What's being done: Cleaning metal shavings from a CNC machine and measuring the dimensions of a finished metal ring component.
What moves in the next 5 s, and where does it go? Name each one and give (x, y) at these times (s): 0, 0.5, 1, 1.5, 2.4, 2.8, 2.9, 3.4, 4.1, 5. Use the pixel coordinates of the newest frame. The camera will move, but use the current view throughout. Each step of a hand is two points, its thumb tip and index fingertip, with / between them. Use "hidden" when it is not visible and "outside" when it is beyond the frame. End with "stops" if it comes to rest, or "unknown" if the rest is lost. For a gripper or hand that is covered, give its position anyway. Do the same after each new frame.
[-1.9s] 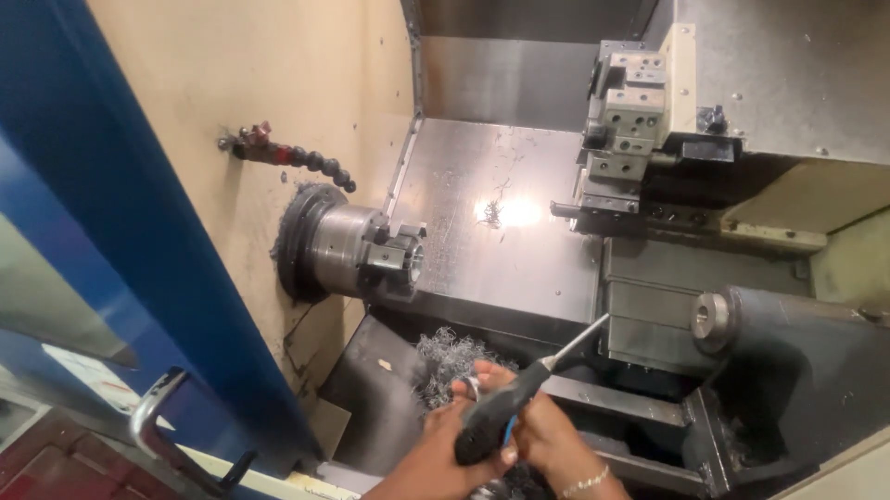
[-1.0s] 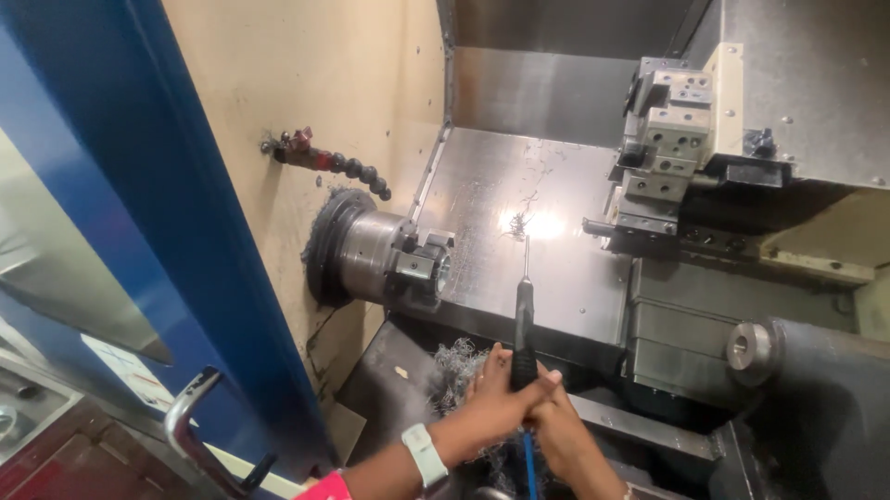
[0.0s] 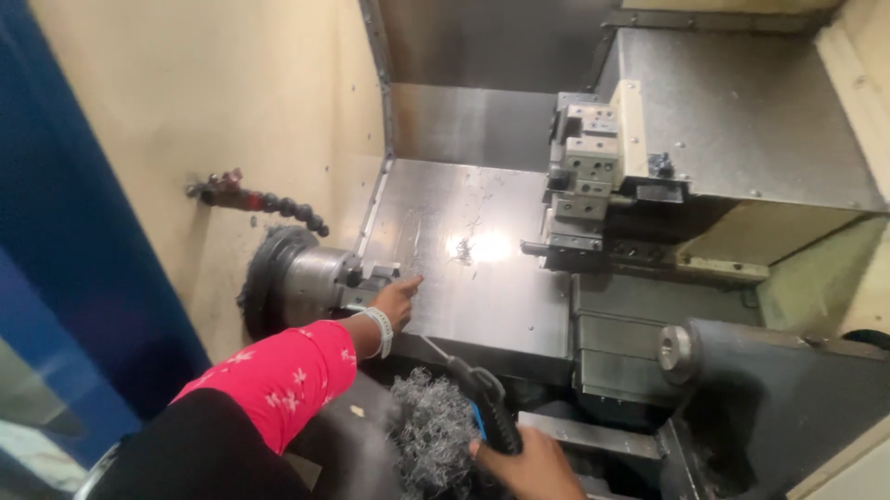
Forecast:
black air blow gun with blue hose: (484, 400) (528, 423) (495, 358) (478, 284) (482, 290) (481, 289) (472, 309) (460, 301) (457, 325) (332, 402)
shiny metal ring: hidden hidden (507, 424) (479, 347) (486, 355) (484, 352) (494, 364) (464, 363) hidden (429, 298)
shiny metal ring: (395, 289) (396, 335) (397, 382) (374, 401) (378, 397) (385, 388) (385, 390) (402, 385) hidden hidden
left hand: (398, 325)/(394, 315) (425, 344)/(424, 340) (399, 368)/(401, 356) (379, 386)/(380, 375) (382, 382)/(384, 373) (385, 373)/(387, 363) (384, 367)/(388, 361) (414, 367)/(425, 367) (476, 348)/(474, 358) (356, 438)/(346, 419)
right hand: (472, 449)/(503, 465) (515, 464)/(527, 468) (478, 396)/(492, 405) (465, 319)/(476, 333) (472, 327)/(483, 337) (470, 331)/(479, 340) (467, 345)/(476, 352) (448, 338)/(455, 347) (458, 362)/(469, 361) (423, 289)/(435, 282)

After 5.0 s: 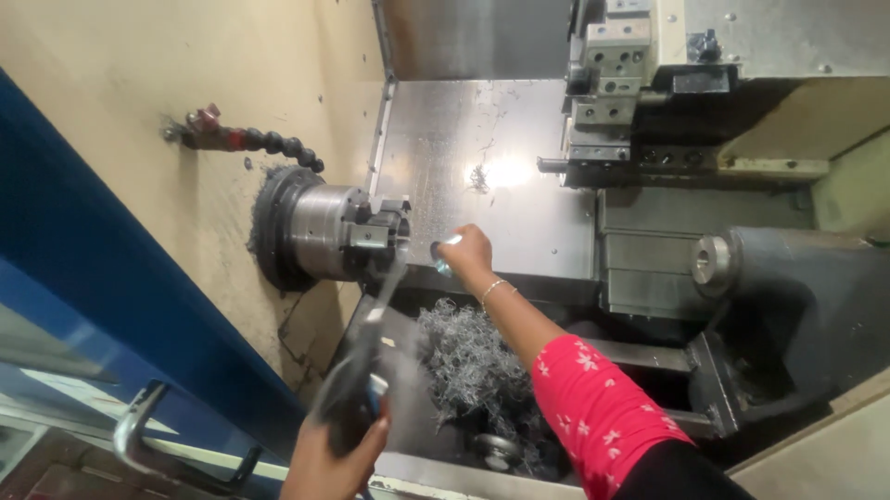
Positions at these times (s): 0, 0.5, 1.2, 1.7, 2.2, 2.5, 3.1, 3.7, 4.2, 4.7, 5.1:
black air blow gun with blue hose: (350, 389) (186, 441) (79, 443) (126, 423) (101, 428) (124, 411) (181, 366) (184, 367) (238, 374) (229, 435) (147, 439)
shiny metal ring: (445, 257) (419, 232) (411, 231) (409, 240) (409, 245) (407, 246) (416, 228) (418, 229) (411, 222) (389, 240) hidden
shiny metal ring: hidden (208, 381) (52, 396) (69, 401) (53, 421) (77, 390) (130, 358) (135, 355) (178, 366) (159, 420) (78, 448)
blue sliding machine door with window: (90, 306) (90, 306) (90, 306) (192, 287) (162, 313) (186, 297) (60, 267) (11, 261) outside outside (36, 343)
left hand: (381, 426)/(368, 405) (226, 422)/(235, 398) (186, 411)/(156, 385) (207, 406)/(183, 384) (187, 413)/(164, 395) (206, 401)/(151, 355) (243, 370)/(224, 339) (250, 370)/(241, 342) (284, 391)/(269, 353) (285, 456)/(256, 409) (226, 459)/(181, 406)
right hand: (437, 248)/(450, 239) (421, 220)/(418, 225) (413, 225)/(414, 225) (404, 245)/(414, 226) (403, 245)/(411, 231) (402, 247)/(411, 231) (413, 232)/(422, 213) (415, 230)/(423, 214) (409, 230)/(423, 214) (423, 278)/(430, 270) outside

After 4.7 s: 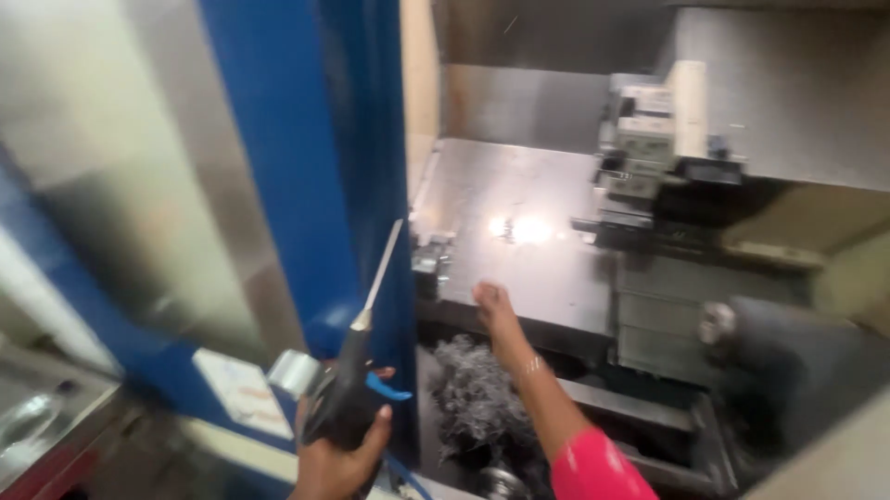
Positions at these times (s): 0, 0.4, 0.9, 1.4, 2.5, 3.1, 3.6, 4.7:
black air blow gun with blue hose: (345, 392) (283, 388) (363, 366) outside outside outside outside outside
shiny metal ring: (295, 372) (233, 389) (303, 363) outside outside outside outside outside
blue sliding machine door with window: (202, 222) (258, 282) (168, 298) outside stops
left hand: (387, 414)/(366, 372) (341, 412)/(312, 363) (389, 410)/(381, 374) outside outside outside outside outside
right hand: (474, 297)/(478, 293) outside (873, 474)/outside outside outside outside outside outside

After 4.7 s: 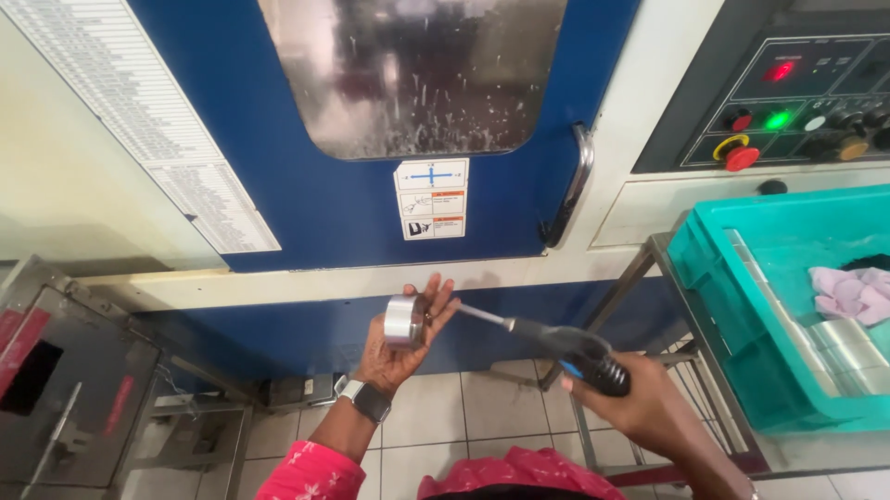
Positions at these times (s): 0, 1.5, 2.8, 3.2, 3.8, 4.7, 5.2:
black air blow gun with blue hose: (570, 351) (568, 362) (772, 253) hidden hidden hidden hidden
shiny metal ring: (405, 321) (418, 329) (471, 370) (312, 408) outside outside outside
left hand: (412, 297)/(411, 289) (411, 326)/(429, 302) (467, 376)/(472, 340) (294, 408)/(297, 365) outside outside outside
right hand: (565, 391)/(588, 396) (566, 403)/(596, 411) (712, 285)/(763, 261) (564, 283)/(564, 236) outside outside outside

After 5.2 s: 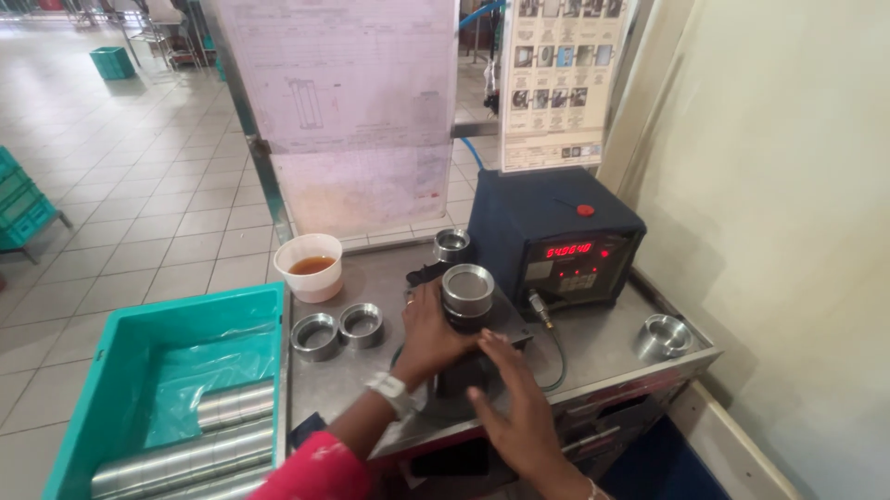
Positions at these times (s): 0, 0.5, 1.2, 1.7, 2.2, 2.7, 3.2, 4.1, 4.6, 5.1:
shiny metal ring: (467, 289) (465, 298) (463, 302) (467, 298) (362, 339) (329, 336) hidden hidden hidden hidden
left hand: (484, 325)/(442, 277) (490, 307)/(482, 281) (501, 310)/(500, 286) (470, 321)/(490, 282) (356, 385)/(374, 335) (328, 405)/(356, 357) unknown
right hand: (474, 382)/(484, 336) (486, 367)/(494, 346) (488, 369)/(491, 347) (493, 371)/(496, 348) (487, 369)/(491, 348) outside/(608, 484) unknown

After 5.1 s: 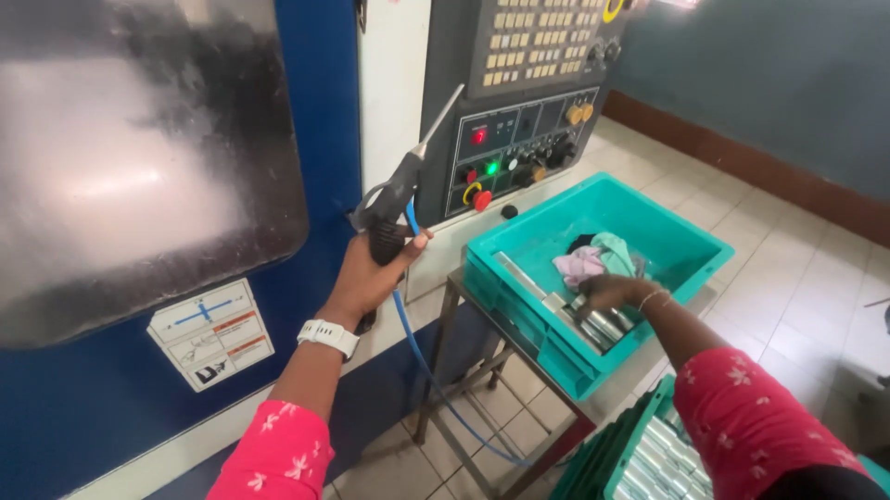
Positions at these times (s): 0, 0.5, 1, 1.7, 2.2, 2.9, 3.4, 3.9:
black air blow gun with blue hose: (389, 208) (353, 237) (246, 272) (319, 257) (348, 226) (310, 179) (321, 189) (341, 226)
shiny metal ring: (584, 306) (598, 212) (442, 242) (342, 256) (354, 211) (346, 220) (342, 225) hidden
blue sliding machine door with window: (167, 208) (172, 198) outside outside stops
left hand: (427, 239)/(424, 235) (406, 260)/(389, 243) (310, 283)/(299, 277) (370, 272)/(368, 286) (379, 221)/(333, 230) (343, 180)/(327, 190) (266, 205)/(247, 208) (201, 216)/(187, 216)
right hand: (576, 309)/(583, 297) (618, 198)/(589, 213) (469, 213)/(458, 248) (346, 248)/(339, 274) (353, 202)/(330, 202) (324, 218)/(308, 204) (324, 214)/(318, 212) (348, 246)/(356, 251)

